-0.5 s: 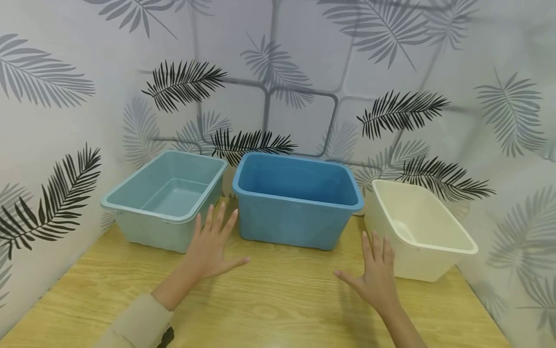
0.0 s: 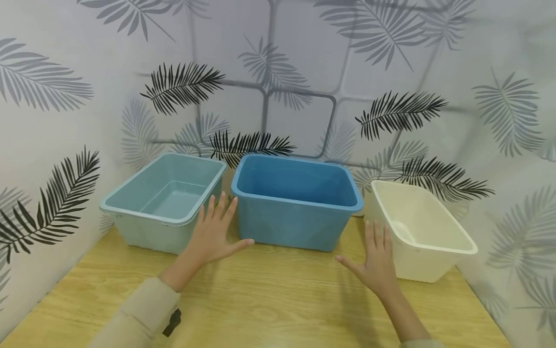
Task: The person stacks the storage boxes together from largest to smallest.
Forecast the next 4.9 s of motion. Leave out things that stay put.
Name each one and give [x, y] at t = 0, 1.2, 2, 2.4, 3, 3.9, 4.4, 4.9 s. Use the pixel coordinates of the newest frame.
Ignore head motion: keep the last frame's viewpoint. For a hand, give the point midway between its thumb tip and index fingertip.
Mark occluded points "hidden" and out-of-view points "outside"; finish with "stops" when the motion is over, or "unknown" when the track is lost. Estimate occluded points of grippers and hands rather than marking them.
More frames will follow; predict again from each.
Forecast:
right hand: [347, 233] [345, 206] [342, 203] [342, 201] [344, 202] stops

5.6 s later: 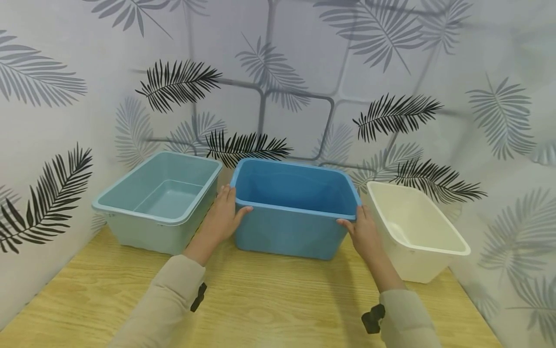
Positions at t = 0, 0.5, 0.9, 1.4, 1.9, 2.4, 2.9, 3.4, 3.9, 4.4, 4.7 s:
large blue plastic box: [293, 208] [293, 209] [293, 210] [294, 212] [294, 215] [294, 216] [294, 218] [294, 220] [294, 223] stops
left hand: [247, 196] [247, 197] [247, 198] [246, 200] [246, 203] [246, 205] [245, 208] [244, 210] [244, 213] [243, 216] [242, 218]
right hand: [344, 209] [345, 211] [345, 212] [346, 215] [347, 218] [349, 220] unknown

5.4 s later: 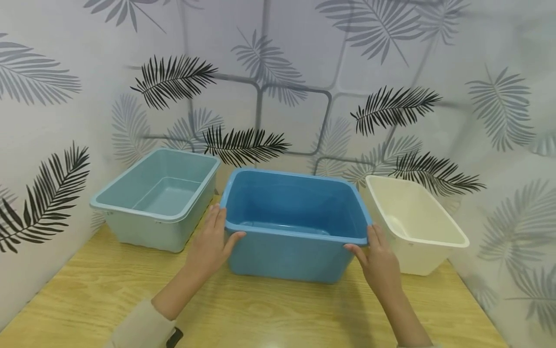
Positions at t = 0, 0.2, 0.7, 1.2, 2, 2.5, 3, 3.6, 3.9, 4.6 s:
large blue plastic box: [293, 224] [292, 225] [292, 227] [292, 229] [290, 234] [291, 236] [292, 240] stops
left hand: [239, 218] [239, 219] [238, 220] [237, 223] [235, 229] [234, 231] [233, 233] [232, 237] unknown
right hand: [352, 231] [352, 232] [352, 233] [353, 236] [354, 242] [355, 244] [357, 250] stops

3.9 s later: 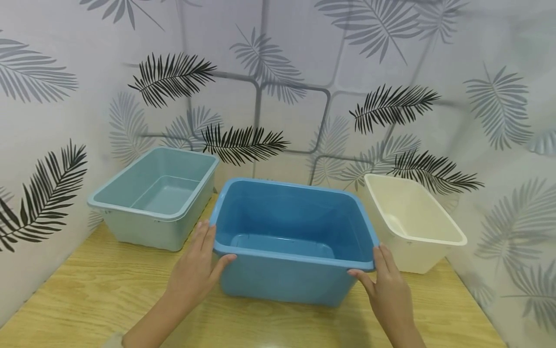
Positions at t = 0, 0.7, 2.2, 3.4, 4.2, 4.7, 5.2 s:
right hand: [356, 251] [356, 250] [286, 245] [187, 252] [178, 227] stops

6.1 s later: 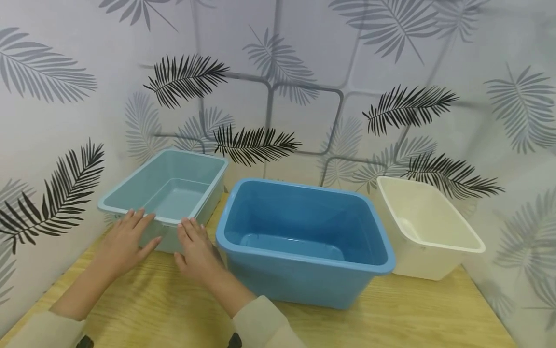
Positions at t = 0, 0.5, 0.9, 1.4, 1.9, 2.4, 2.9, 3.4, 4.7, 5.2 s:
pale teal plastic box: [166, 201] [165, 202] [164, 203] [164, 204] [163, 206] [162, 207] [162, 209] stops

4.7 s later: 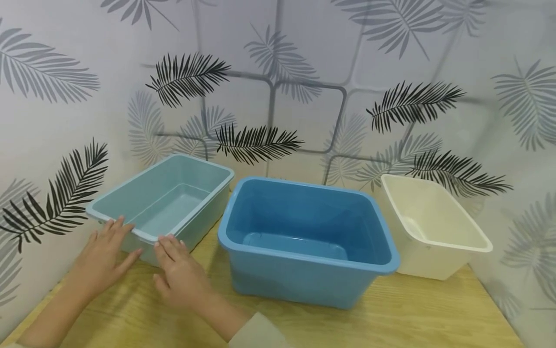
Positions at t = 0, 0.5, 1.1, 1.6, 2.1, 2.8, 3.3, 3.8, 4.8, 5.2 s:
left hand: [151, 231] [175, 244] [174, 247] [166, 245] [156, 244] [143, 241] [159, 240] [161, 240] [146, 240] [141, 239]
right hand: [168, 250] [191, 232] [190, 229] [184, 232] [177, 237] [166, 241] [183, 226] [185, 227] [179, 235] [175, 238]

